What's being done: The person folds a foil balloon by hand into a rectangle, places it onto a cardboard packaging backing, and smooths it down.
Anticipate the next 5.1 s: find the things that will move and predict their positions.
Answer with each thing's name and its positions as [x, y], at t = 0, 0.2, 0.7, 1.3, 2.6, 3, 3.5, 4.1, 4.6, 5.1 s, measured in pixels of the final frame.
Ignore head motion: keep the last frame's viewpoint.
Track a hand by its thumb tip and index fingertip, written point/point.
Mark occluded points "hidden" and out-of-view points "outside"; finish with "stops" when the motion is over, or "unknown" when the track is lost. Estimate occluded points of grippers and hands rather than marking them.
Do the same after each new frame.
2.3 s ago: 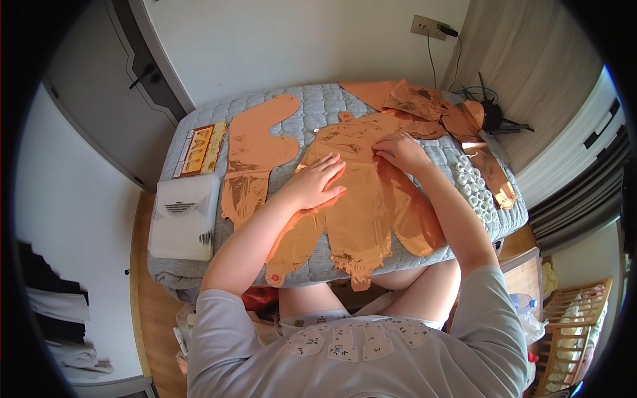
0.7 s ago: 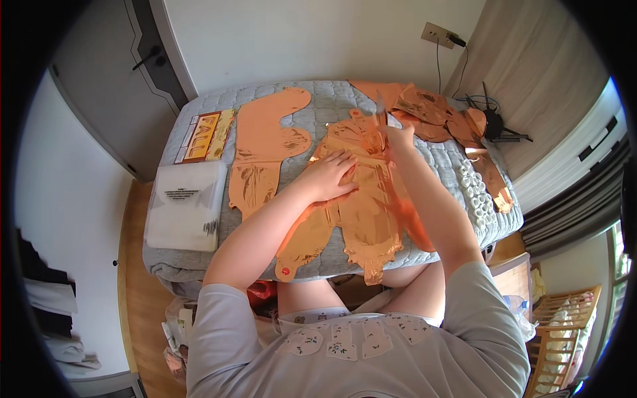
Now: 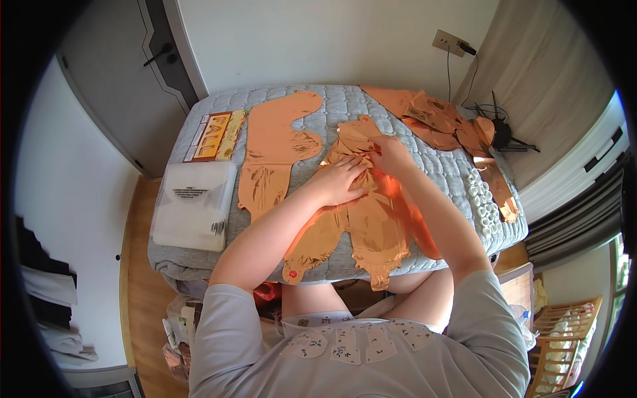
right hand: [375, 150]/[372, 141] [401, 148]/[405, 139] [434, 199]/[434, 204] [398, 178]/[399, 160] [367, 184]/[383, 155] [377, 180]/[388, 153] [402, 234]/[401, 205] [396, 183]/[394, 171] [374, 178]/[385, 153] [367, 179]/[382, 150]

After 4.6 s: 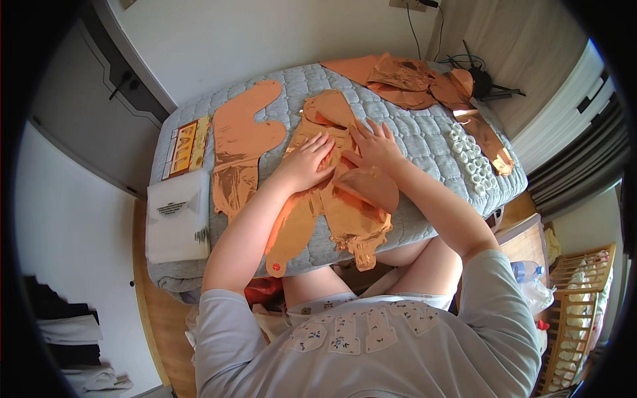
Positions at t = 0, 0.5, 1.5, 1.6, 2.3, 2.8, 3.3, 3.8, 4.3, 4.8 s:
copper foil letter A balloon: [332, 177] [331, 176] [319, 178] [317, 179] [320, 178] [316, 180] [321, 181] stops
left hand: [335, 169]/[331, 139] [330, 168]/[331, 139] [332, 122]/[336, 109] [333, 119]/[337, 107] [349, 117]/[342, 103] [351, 117]/[342, 95] [356, 95]/[350, 81] [368, 198]/[374, 192] [368, 210]/[376, 195] [386, 230]/[391, 200]
right hand: [346, 154]/[353, 125] [338, 157]/[349, 124] [333, 158]/[346, 126] [331, 158]/[344, 126] unknown

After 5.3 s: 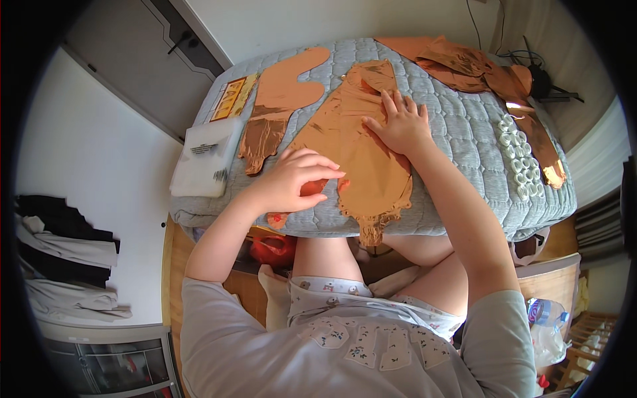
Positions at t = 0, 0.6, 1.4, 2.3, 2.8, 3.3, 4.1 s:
copper foil letter A balloon: [350, 149] [350, 149] [354, 149] [352, 150] [352, 149] [349, 149] [371, 149]
left hand: [321, 195]/[341, 178] [333, 182]/[346, 181] [375, 197]/[386, 164] [370, 200]/[369, 138] [369, 203]/[361, 171] [298, 198]/[284, 179] [367, 174]/[369, 130]

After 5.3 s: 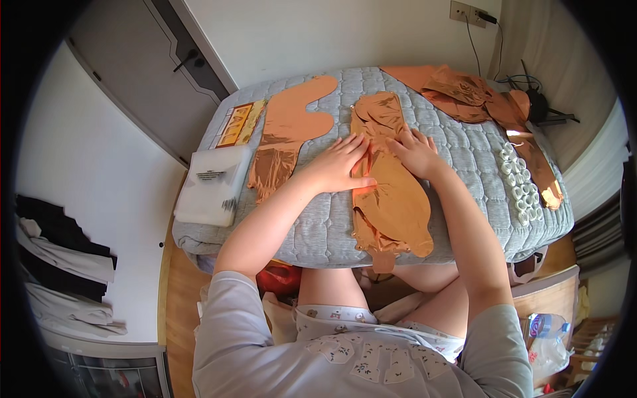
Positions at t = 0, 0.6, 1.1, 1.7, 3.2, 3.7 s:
left hand: [372, 185]/[364, 139] [376, 186]/[372, 144] [371, 184]/[377, 145] [356, 147]/[357, 126] [384, 172]/[381, 140] [389, 178]/[390, 145]
right hand: [392, 151]/[398, 139] [397, 152]/[396, 138] [368, 219]/[358, 201] [368, 228]/[351, 199] [401, 165]/[401, 161] [420, 180]/[411, 166]

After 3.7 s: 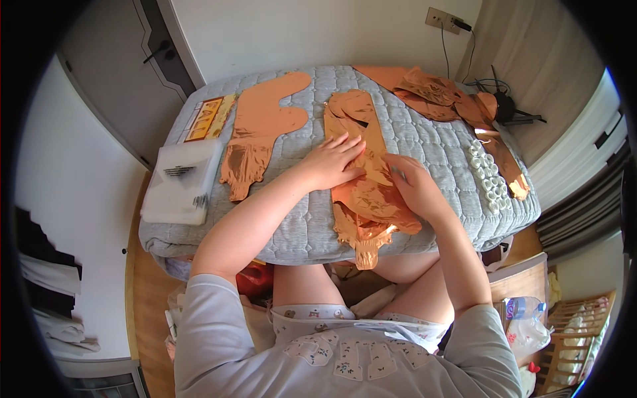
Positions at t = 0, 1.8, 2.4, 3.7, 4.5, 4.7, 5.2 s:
copper foil letter A balloon: [362, 175] [360, 176] [359, 176] [360, 176] [367, 199] stops
right hand: [395, 174]/[386, 161] [381, 207]/[370, 195] [380, 211]/[373, 162] [405, 189]/[389, 181] [397, 246]/[378, 231] [398, 248]/[380, 231] [396, 248]/[384, 234]

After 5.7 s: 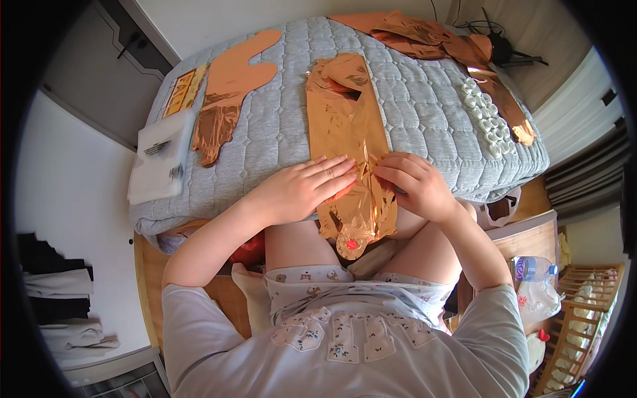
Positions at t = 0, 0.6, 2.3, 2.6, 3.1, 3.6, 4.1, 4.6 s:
copper foil letter A balloon: [347, 149] [348, 150] [346, 118] [345, 118] [347, 119] [346, 119] [346, 118] [346, 123]
left hand: [328, 192]/[352, 172] [324, 194]/[350, 175] [343, 204]/[350, 161] [342, 206]/[350, 162] [346, 207]/[356, 166] [349, 211]/[353, 167] [326, 200]/[332, 172] [320, 206]/[323, 181]
right hand: [389, 187]/[378, 169] [383, 199]/[367, 190] [365, 145]/[368, 148] [375, 144]/[373, 136] [389, 163]/[389, 131] [396, 186]/[386, 168] stops

